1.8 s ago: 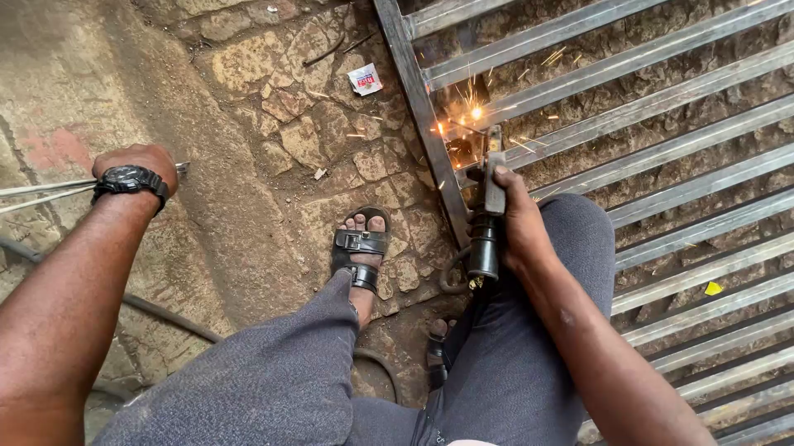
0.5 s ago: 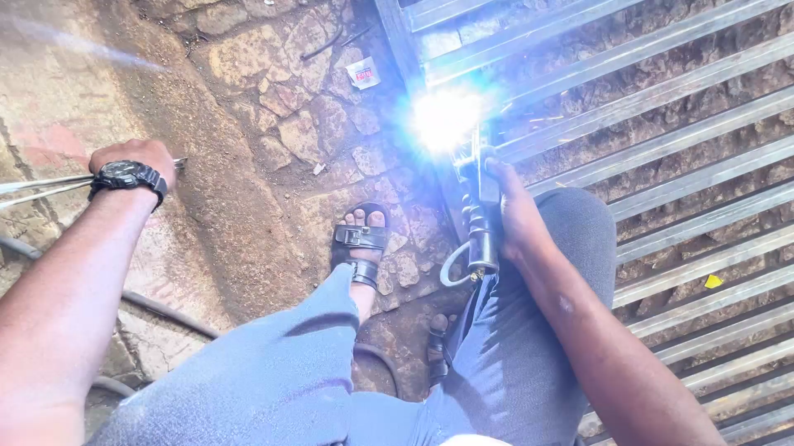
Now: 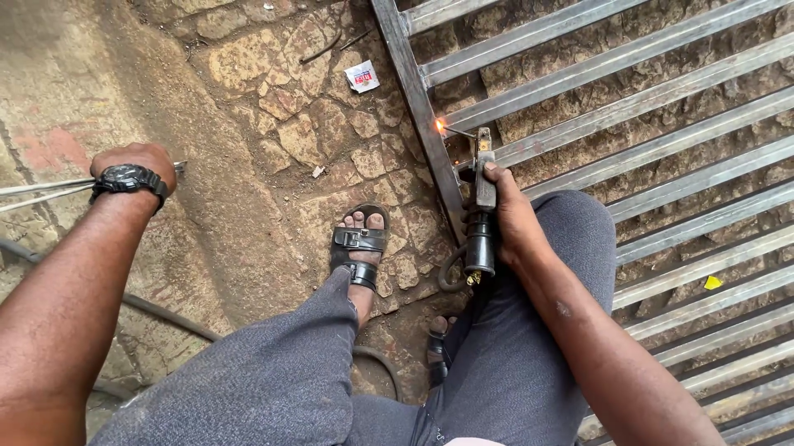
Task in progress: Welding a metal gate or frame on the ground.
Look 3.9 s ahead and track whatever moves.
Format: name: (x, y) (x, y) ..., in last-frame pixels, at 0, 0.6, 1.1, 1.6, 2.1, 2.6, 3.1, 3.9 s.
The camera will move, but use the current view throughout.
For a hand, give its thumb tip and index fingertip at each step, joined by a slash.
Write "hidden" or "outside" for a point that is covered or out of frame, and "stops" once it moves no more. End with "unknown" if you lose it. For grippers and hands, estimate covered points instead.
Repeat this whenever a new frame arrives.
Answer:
welding electrode holder: (483, 202) (480, 199) (490, 187) (489, 182) (489, 177) (492, 176) (489, 181) (493, 170)
bunch of welding rods: (81, 186) (76, 186) (65, 178) (66, 162) (65, 156) (70, 159) (74, 160) (65, 160)
short welding rod stub: (462, 133) (463, 132) (471, 112) (466, 110) (473, 106) (472, 104) (467, 112) (474, 94)
welding cable: (447, 273) (446, 270) (445, 260) (448, 254) (451, 250) (449, 250) (450, 253) (450, 246)
left hand: (156, 167)/(146, 163) (155, 167)/(144, 164) (146, 159)/(138, 154) (147, 145)/(137, 143) (148, 138)/(138, 134) (150, 140)/(140, 137) (154, 142)/(145, 137) (144, 143)/(135, 141)
right hand: (492, 166)/(471, 180) (488, 165)/(466, 176) (501, 153)/(481, 161) (498, 146)/(479, 160) (496, 140)/(477, 156) (504, 139)/(480, 152) (498, 144)/(477, 162) (503, 136)/(478, 145)

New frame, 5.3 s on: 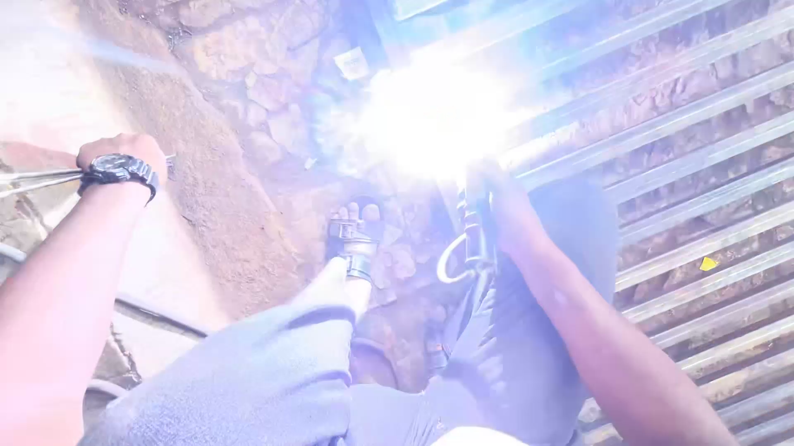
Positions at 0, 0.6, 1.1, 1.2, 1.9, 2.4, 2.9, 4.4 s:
welding electrode holder: (479, 198) (475, 183) (487, 164) (506, 143) outside outside outside outside
bunch of welding rods: (71, 176) (68, 164) (50, 131) (27, 107) (407, 79) outside outside outside
short welding rod stub: hidden (456, 115) (474, 92) (504, 53) outside outside hidden hidden
welding cable: (445, 263) (445, 255) (453, 241) (461, 231) (508, 163) (573, 140) (525, 150) (595, 205)
left hand: (150, 160)/(141, 161) (144, 147)/(135, 147) (131, 114)/(124, 111) (119, 95)/(115, 99) (496, 8)/(469, 35) outside outside outside
right hand: (480, 164)/(470, 172) (475, 150)/(467, 172) (488, 130)/(474, 151) (517, 105)/(491, 112) (625, 24)/outside (630, 4)/outside (548, 32)/outside (694, 5)/outside

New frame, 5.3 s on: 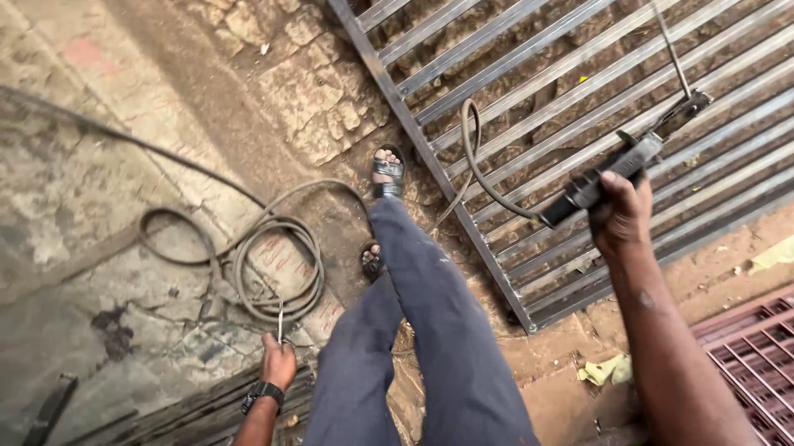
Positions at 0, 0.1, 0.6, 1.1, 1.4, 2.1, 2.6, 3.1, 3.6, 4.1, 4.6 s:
welding electrode holder: (624, 161) (602, 165) (294, 299) (270, 395) (455, 160) outside outside outside outside outside outside
bunch of welding rods: (280, 337) (276, 368) (265, 387) (260, 368) (257, 356) (185, 28) outside outside outside outside outside
long welding rod: (670, 43) (670, 52) hidden hidden hidden outside outside outside outside outside outside
welding cable: (469, 167) (461, 181) (289, 192) (274, 244) (289, 271) (284, 75) (289, 11) (295, 13) stops
left hand: (285, 343)/(274, 338) (283, 356)/(275, 346) (276, 394)/(267, 390) (287, 385)/(276, 388) (270, 341)/(256, 351) (195, 33)/(200, 33) outside outside outside outside outside
right hand: (603, 174)/(615, 151) (586, 170)/(591, 152) (299, 306)/(293, 293) (289, 384)/(266, 379) (431, 190)/(443, 163) (487, 2)/outside outside outside outside outside outside

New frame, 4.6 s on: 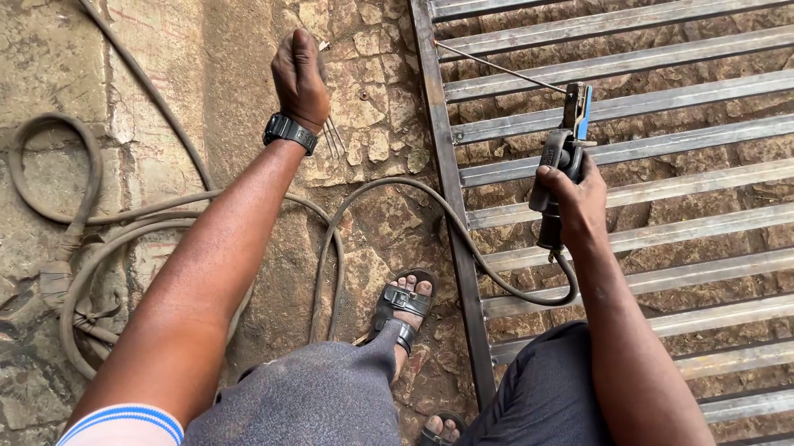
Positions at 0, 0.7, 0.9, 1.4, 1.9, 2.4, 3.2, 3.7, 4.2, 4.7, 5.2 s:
welding electrode holder: (562, 164) (583, 175) (595, 183) (589, 181) (585, 180) (584, 174) (578, 172) (577, 175) (593, 170) (581, 171) (575, 170)
bunch of welding rods: (325, 109) (332, 74) hidden hidden hidden (353, 105) (352, 111) stops
long welding rod: (501, 67) (535, 58) (555, 58) (542, 61) (540, 62) (527, 65) (527, 76) (522, 79) (538, 66) (524, 76) (522, 80)
welding cable: (397, 181) (411, 185) (435, 188) (433, 185) (420, 186) (414, 182) (414, 184) stops
left hand: (295, 37)/(312, 65) (315, 34)/(326, 55) (333, 23)/(343, 56) (349, 28)/(353, 57) (334, 29)/(341, 62) (342, 32)/(348, 63) (343, 34)/(352, 63) (341, 38)/(349, 66) stops
right hand: (545, 171)/(556, 158) (564, 178)/(575, 170) (585, 176)/(586, 175) (574, 179)/(580, 172) (572, 181)/(584, 170) (565, 179)/(580, 164) (561, 176)/(570, 158) (566, 177)/(570, 170) (591, 165)/(585, 172) (572, 170)/(572, 171) (557, 177)/(567, 162)

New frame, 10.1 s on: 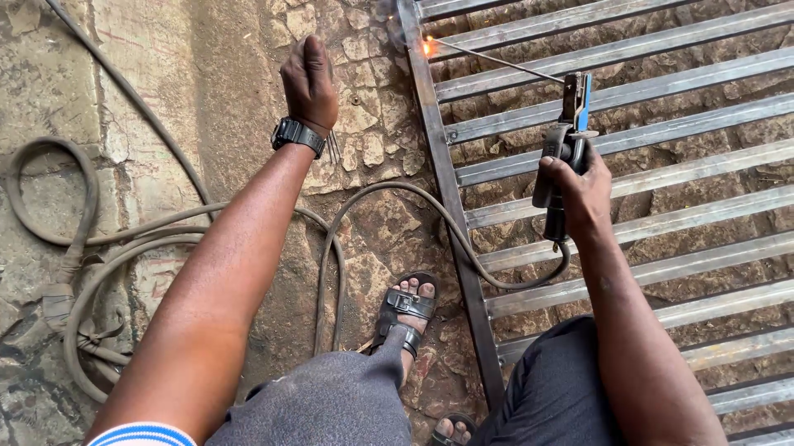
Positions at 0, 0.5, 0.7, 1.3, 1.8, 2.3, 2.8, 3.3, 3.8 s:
welding electrode holder: (564, 152) (559, 155) (562, 156) (566, 156) (562, 159) (563, 157) (592, 167) (590, 210) (565, 187)
long welding rod: (500, 61) (494, 70) (496, 71) (500, 67) (498, 73) (498, 73) (528, 62) (522, 114) (498, 98)
right hand: (549, 163)/(560, 147) (544, 165)/(557, 150) (544, 165)/(557, 150) (550, 164)/(560, 151) (548, 166)/(556, 154) (548, 164)/(557, 151) (576, 174)/(582, 168) (582, 210)/(582, 204) (553, 187)/(559, 180)

